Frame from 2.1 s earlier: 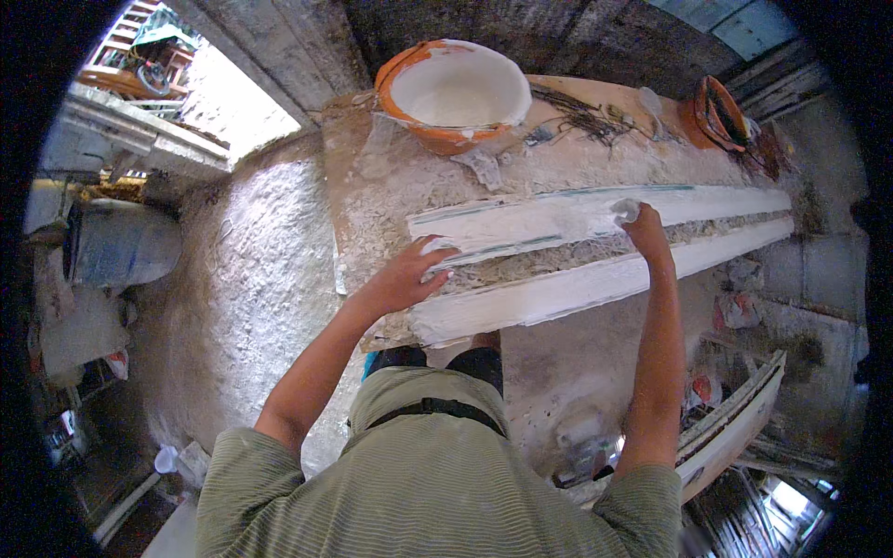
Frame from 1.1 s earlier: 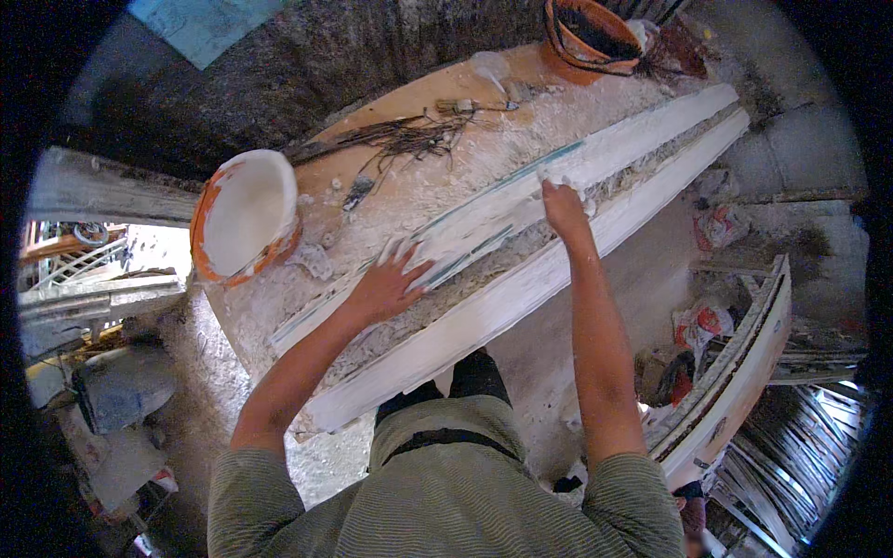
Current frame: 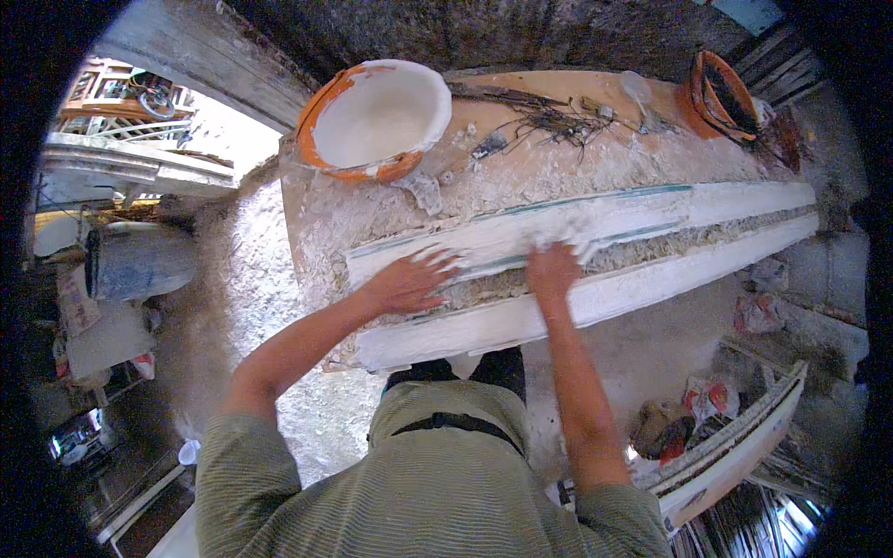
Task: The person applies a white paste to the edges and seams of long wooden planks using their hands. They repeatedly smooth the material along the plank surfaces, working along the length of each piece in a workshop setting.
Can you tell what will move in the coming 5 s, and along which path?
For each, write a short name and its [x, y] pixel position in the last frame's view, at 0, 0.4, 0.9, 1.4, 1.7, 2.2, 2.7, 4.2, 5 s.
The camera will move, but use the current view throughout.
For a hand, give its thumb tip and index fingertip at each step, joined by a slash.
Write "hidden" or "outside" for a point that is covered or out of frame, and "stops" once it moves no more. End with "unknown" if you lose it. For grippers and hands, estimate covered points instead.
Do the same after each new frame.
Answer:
left hand: [447, 301]/[460, 267] [390, 305]/[403, 281] [524, 269]/[540, 253] [604, 249]/[608, 220] [480, 299]/[486, 264] [372, 304]/[381, 277] [469, 284]/[485, 263] [516, 278]/[524, 255] [683, 222]/[685, 206]
right hand: [531, 249]/[558, 246] [410, 273]/[447, 247] [596, 200]/[611, 213] [637, 222]/[651, 215] [522, 255]/[552, 234] [385, 280]/[413, 268] [540, 211]/[559, 221] [580, 261]/[598, 249] [738, 196]/[734, 205]

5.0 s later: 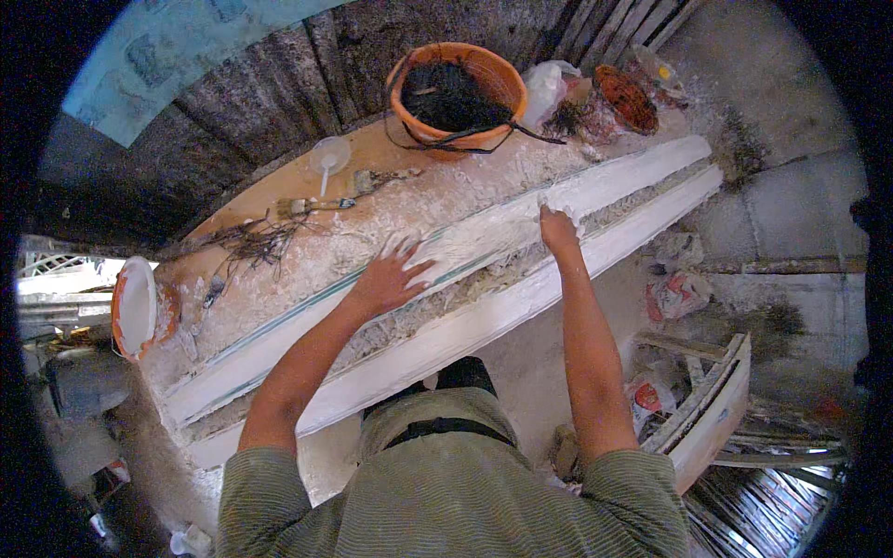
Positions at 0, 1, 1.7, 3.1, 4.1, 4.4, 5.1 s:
left hand: [423, 289]/[430, 265] [464, 282]/[463, 251] [318, 356]/[318, 317] [479, 286]/[481, 254] [504, 186]/[497, 177] [548, 183]/[536, 180] [482, 225]/[471, 220]
right hand: [531, 211]/[538, 221] [520, 228]/[536, 229] [383, 281]/[409, 274] [506, 250]/[525, 235] [645, 179]/[650, 177] [623, 185]/[636, 179] [560, 221]/[550, 202]

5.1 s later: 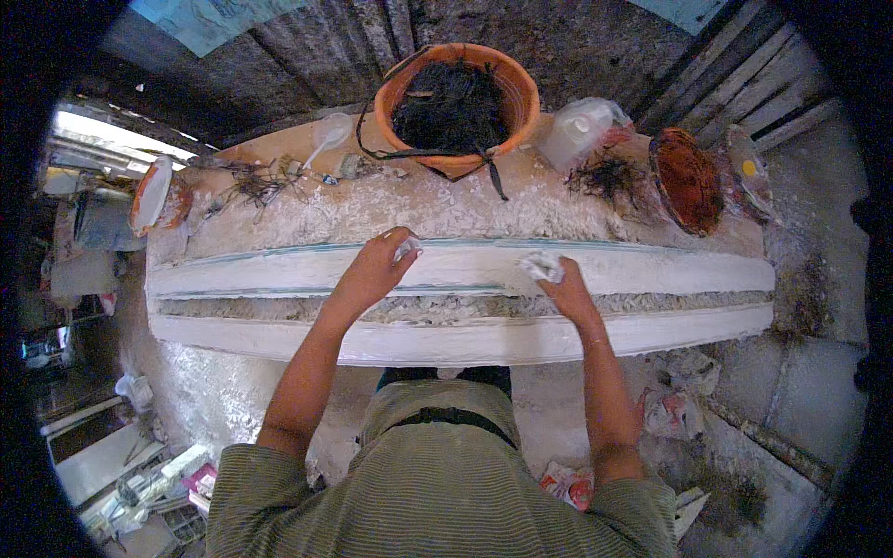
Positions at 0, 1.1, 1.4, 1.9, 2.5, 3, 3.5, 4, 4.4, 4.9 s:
left hand: [415, 255]/[410, 245] [399, 297]/[421, 289] [533, 286]/[549, 272] [563, 298]/[577, 285] [553, 305]/[568, 277] [398, 310]/[416, 286] [416, 305]/[438, 285] [556, 296]/[574, 284] [606, 287]/[616, 269] [665, 295]/[676, 284]
right hand: [531, 286]/[534, 260] [464, 291]/[485, 300] [616, 262]/[616, 277] [586, 274]/[594, 287] [601, 276]/[617, 279] [535, 290]/[562, 284] [454, 292]/[479, 285] [639, 254]/[645, 266] [641, 276]/[652, 284] [696, 275]/[693, 286]

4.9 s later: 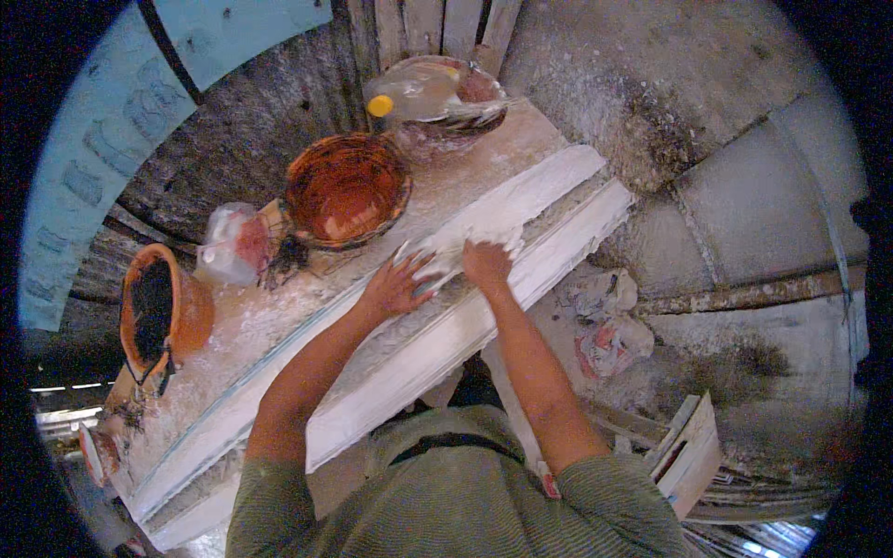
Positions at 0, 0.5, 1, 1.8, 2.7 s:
left hand: [432, 299]/[442, 276] [474, 268]/[473, 246] [525, 216]/[521, 200] [566, 204]/[561, 186] [346, 344]/[346, 310]
right hand: [466, 244]/[482, 252] [509, 220]/[514, 217] [581, 150]/[582, 163] [588, 175]/[595, 178] [435, 282]/[453, 265]

